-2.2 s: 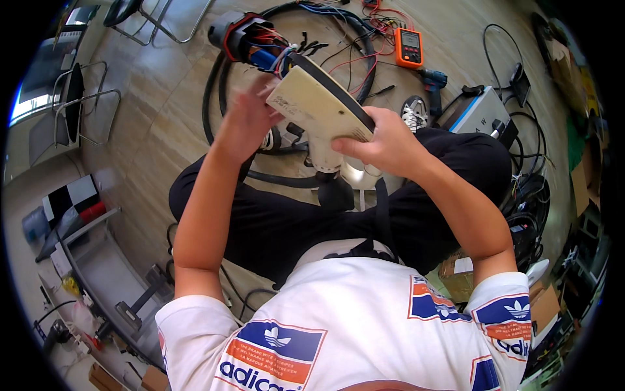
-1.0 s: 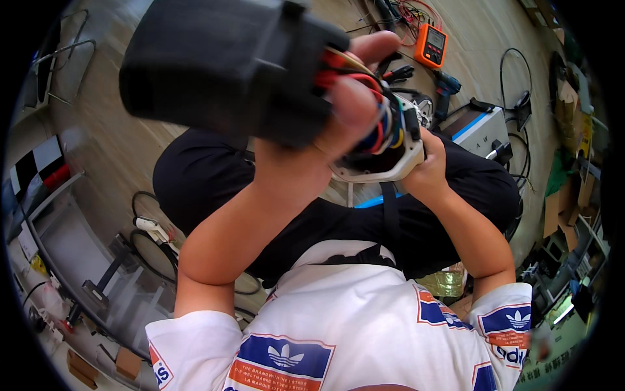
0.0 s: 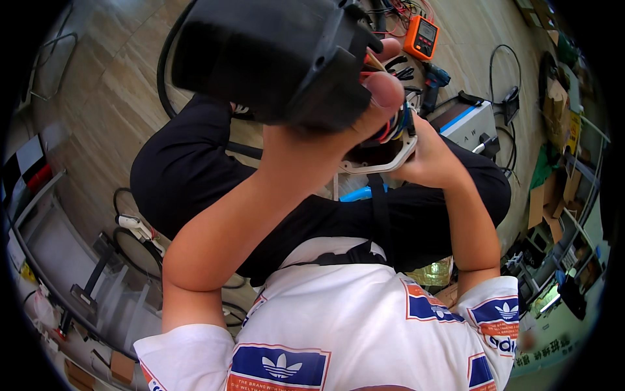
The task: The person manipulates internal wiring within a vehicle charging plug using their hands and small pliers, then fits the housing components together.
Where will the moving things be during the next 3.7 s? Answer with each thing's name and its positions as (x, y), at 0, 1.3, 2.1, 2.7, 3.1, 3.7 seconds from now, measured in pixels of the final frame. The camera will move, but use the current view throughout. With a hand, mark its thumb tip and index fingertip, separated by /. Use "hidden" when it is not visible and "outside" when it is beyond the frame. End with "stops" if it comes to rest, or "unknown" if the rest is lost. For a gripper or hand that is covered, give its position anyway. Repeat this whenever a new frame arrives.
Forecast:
cream charging plug with black connector head and exposed wires: (356, 122) (347, 184) (380, 201) (425, 132) (421, 148) (421, 145)
left hand: (380, 95)/(387, 53) (365, 248)/(308, 219) (374, 256)/(365, 245) (444, 181)/(429, 183) (435, 209)/(420, 179) (436, 226)/(419, 195)
right hand: (380, 164)/(373, 114) (361, 200)/(354, 139) (396, 185)/(395, 132) (411, 102)/(463, 51) (427, 92)/(456, 60) (413, 108)/(446, 72)

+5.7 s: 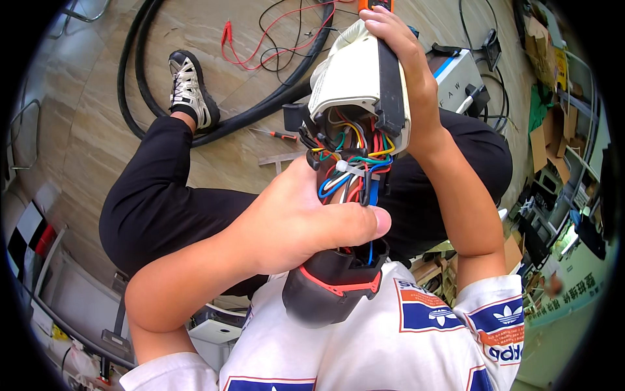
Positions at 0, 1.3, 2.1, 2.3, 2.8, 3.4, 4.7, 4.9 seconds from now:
cream charging plug with black connector head and exposed wires: (353, 127) (348, 83) (340, 96) (338, 98) (341, 108) (354, 121) (338, 112) (331, 111)
left hand: (398, 220)/(378, 175) (370, 130)/(375, 138) (351, 157)/(359, 159) (351, 166)/(359, 152) (357, 188)/(359, 158) (385, 183)/(370, 163) (371, 165)/(366, 167) (350, 167)/(351, 166)
right hand: (363, 71)/(378, 21) (343, 60)/outside (342, 63)/outside (342, 64)/outside (339, 84)/(365, 17) (338, 88)/(356, 27) (336, 91)/(352, 28) (329, 100)/(347, 38)

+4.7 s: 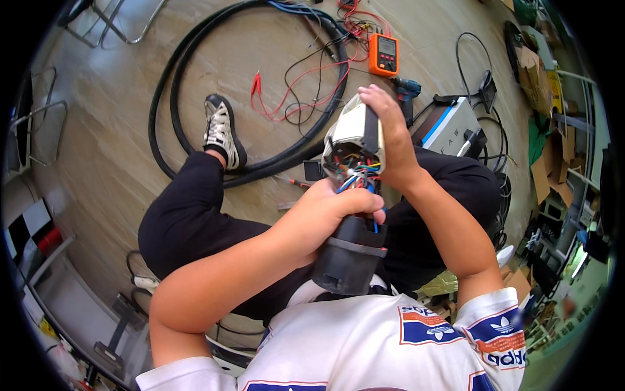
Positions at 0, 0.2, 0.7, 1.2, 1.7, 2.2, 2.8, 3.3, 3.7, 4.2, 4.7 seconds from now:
cream charging plug with black connector head and exposed wires: (353, 161) (349, 161) (341, 168) (342, 165) (343, 164) (341, 168) (313, 158) (306, 154) (330, 169) (335, 174) (338, 174)
left hand: (378, 198)/(375, 202) (364, 201)/(363, 203) (352, 202)/(352, 200) (352, 197)/(353, 198) (352, 189)/(354, 200) (320, 144)/(354, 185) (302, 154)/(327, 185) (295, 146)/(322, 179) (336, 195)/(339, 203) (341, 174)/(347, 202) (331, 159)/(346, 198)
right hand: (351, 146)/(364, 96) (346, 152)/(360, 103) (344, 165)/(354, 116) (344, 161)/(355, 112) (343, 159)/(354, 113) (341, 160)/(353, 113) (317, 162)/(330, 120) (311, 160)/(323, 116) (337, 164)/(341, 121) (345, 171)/(345, 129) (346, 170)/(345, 129)

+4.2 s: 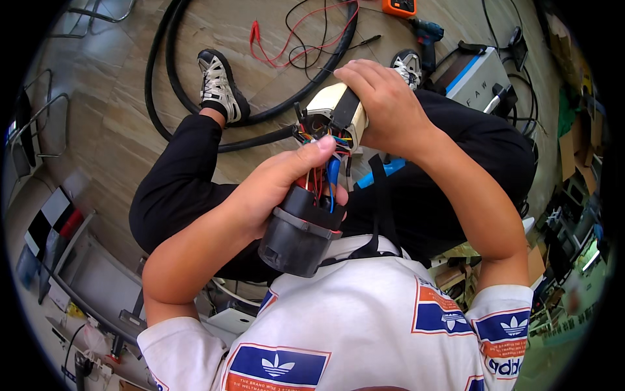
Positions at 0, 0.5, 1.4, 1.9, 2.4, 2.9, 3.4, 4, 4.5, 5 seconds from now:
cream charging plug with black connector head and exposed wires: (327, 132) (331, 132) (329, 129) (332, 130) (332, 124) (371, 175) (381, 49) (376, 62) (373, 63) (366, 74)
left hand: (325, 136)/(339, 167) (308, 118)/(339, 162) (301, 118)/(336, 161) (311, 122)/(337, 163) (335, 173)/(345, 173) (354, 132)/(388, 138) (379, 170)/(399, 179) (376, 214)/(408, 182) (374, 214)/(403, 177) (374, 150)/(405, 174)
right hand: (346, 125)/(340, 75) (348, 123)/(340, 76) (345, 122)/(339, 77) (351, 124)/(336, 76) (349, 116)/(340, 58) (350, 27)/outside (358, 14)/outside (357, 18)/outside (358, 22)/outside (345, 37)/outside

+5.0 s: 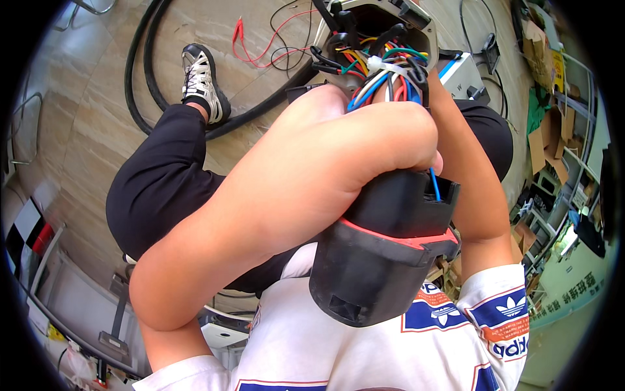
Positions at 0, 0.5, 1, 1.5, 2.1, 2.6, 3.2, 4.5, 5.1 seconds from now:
cream charging plug with black connector head and exposed wires: (381, 68) (371, 65) (369, 59) (365, 66) (382, 132) (381, 166) (379, 171) (376, 165) (346, 93)
left hand: (413, 138)/(429, 164) (394, 136)/(401, 119) (381, 123)/(396, 119) (380, 142)/(387, 124) (393, 195)/(393, 181) (387, 213)/(380, 214) (387, 214)/(377, 225) (374, 203)/(371, 204) (325, 151)/(344, 167)
right hand: (347, 34)/outside (344, 47)/outside (347, 42)/outside (338, 52)/outside (442, 148)/(399, 82) (378, 126)/(364, 121) (366, 134)/(357, 131) (355, 140)/(348, 137) (370, 109)/(373, 5)

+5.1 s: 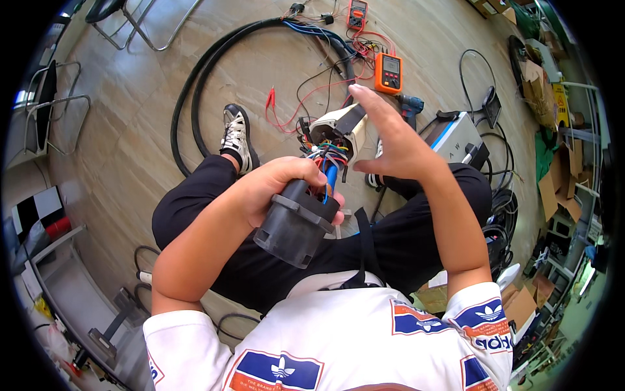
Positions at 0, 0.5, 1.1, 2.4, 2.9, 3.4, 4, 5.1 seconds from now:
cream charging plug with black connector head and exposed wires: (332, 147) (332, 153) (338, 112) (277, 118) (266, 126) (272, 127) (275, 134) (291, 97)
left hand: (319, 177)/(332, 191) (327, 166)/(337, 186) (309, 129)/(314, 134) (180, 63)/(223, 54) (176, 60)/(224, 53) (181, 66)/(226, 56) (184, 78)/(217, 70) (241, 144)/(231, 139)
right hand: (359, 162)/(355, 90) (330, 153)/(342, 112) (325, 136)/(357, 85) (328, 135)/(332, 159) (337, 129)/(320, 181) (334, 123)/(321, 173) (340, 129)/(337, 177) (304, 115)/(307, 113)

